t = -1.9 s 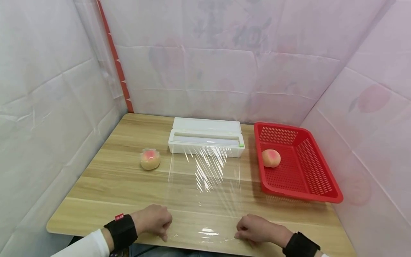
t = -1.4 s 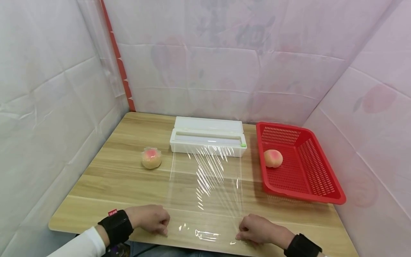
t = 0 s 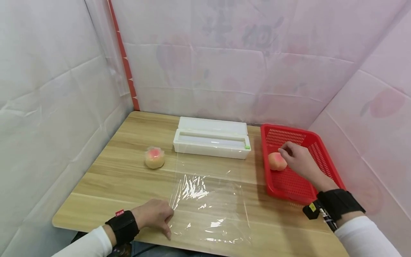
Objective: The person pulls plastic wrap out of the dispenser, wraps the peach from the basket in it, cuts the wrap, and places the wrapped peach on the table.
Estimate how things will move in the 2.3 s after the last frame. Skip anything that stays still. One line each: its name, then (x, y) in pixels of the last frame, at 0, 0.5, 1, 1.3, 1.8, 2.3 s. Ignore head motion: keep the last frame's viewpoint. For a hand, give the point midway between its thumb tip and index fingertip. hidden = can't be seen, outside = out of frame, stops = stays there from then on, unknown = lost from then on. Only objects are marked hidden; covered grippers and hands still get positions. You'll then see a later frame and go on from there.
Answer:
right hand: (287, 154) (285, 156) (284, 162) (285, 166) (292, 158) (295, 154)

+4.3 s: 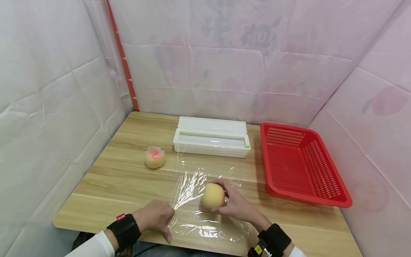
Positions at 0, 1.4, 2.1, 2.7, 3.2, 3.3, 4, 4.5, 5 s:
yellow-pink peach: (213, 196) (212, 204) (211, 204) (211, 204) (213, 204) (214, 205) (214, 201) (212, 196) (212, 193)
clear plastic wrap sheet: (209, 198) (209, 195) (210, 190) (210, 186) (210, 184) (210, 184) (210, 180) (210, 176) (210, 174)
left hand: (172, 237) (195, 239) (196, 227) (195, 214) (222, 211) (225, 217) (227, 203) (225, 192) (223, 185)
right hand: (218, 200) (219, 207) (235, 229) (237, 221) (236, 221) (236, 221) (239, 212) (223, 216) (218, 209)

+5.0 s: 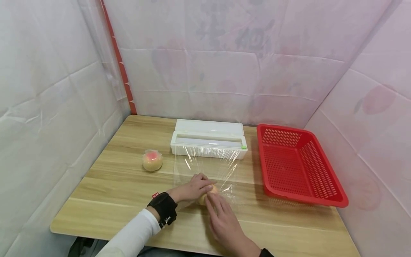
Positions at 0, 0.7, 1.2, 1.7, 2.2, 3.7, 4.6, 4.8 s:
yellow-pink peach: (209, 194) (208, 191) (207, 190) (206, 186) (206, 182) (207, 171) (209, 164) (209, 164)
clear plastic wrap sheet: (207, 176) (206, 179) (205, 179) (206, 174) (206, 172) (207, 166) (211, 164) (210, 164)
left hand: (220, 187) (200, 193) (182, 181) (207, 185) (214, 183) (215, 171) (215, 164) (214, 165)
right hand: (215, 210) (215, 204) (215, 198) (213, 190) (212, 185) (217, 172) (240, 158) (244, 156)

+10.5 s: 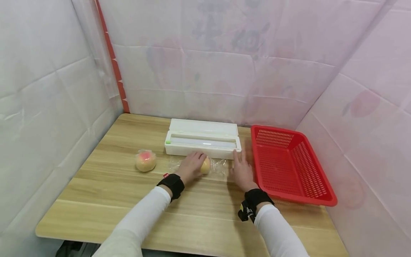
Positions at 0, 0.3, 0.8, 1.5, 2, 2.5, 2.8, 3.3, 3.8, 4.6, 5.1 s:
yellow-pink peach: (203, 165) (203, 165) (204, 167) (197, 174) (198, 172) (199, 174) (202, 175) (202, 181) (199, 175) (207, 182) (211, 189)
clear plastic wrap sheet: (205, 166) (205, 167) (207, 167) (201, 173) (201, 171) (202, 172) (203, 174) (206, 179) (207, 172) (215, 176) (221, 182)
left hand: (211, 167) (211, 167) (208, 172) (207, 173) (208, 165) (204, 175) (207, 178) (208, 181) (206, 180) (217, 188) (222, 195)
right hand: (240, 160) (241, 159) (218, 168) (205, 179) (204, 176) (204, 176) (205, 177) (210, 180) (219, 164) (221, 167) (209, 178)

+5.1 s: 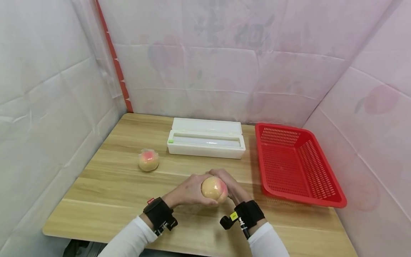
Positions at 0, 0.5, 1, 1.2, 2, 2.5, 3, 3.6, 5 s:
yellow-pink peach: (214, 190) (214, 188) (212, 182) (211, 180) (211, 170) (209, 172) (208, 174) (205, 173) (208, 163)
clear plastic wrap sheet: (214, 190) (213, 188) (211, 182) (211, 180) (211, 170) (209, 172) (208, 175) (208, 174) (208, 163)
left hand: (224, 196) (220, 185) (213, 180) (212, 175) (221, 168) (219, 169) (215, 172) (212, 173) (207, 160)
right hand: (212, 178) (212, 175) (217, 166) (221, 164) (226, 160) (226, 159) (224, 167) (232, 167) (209, 171)

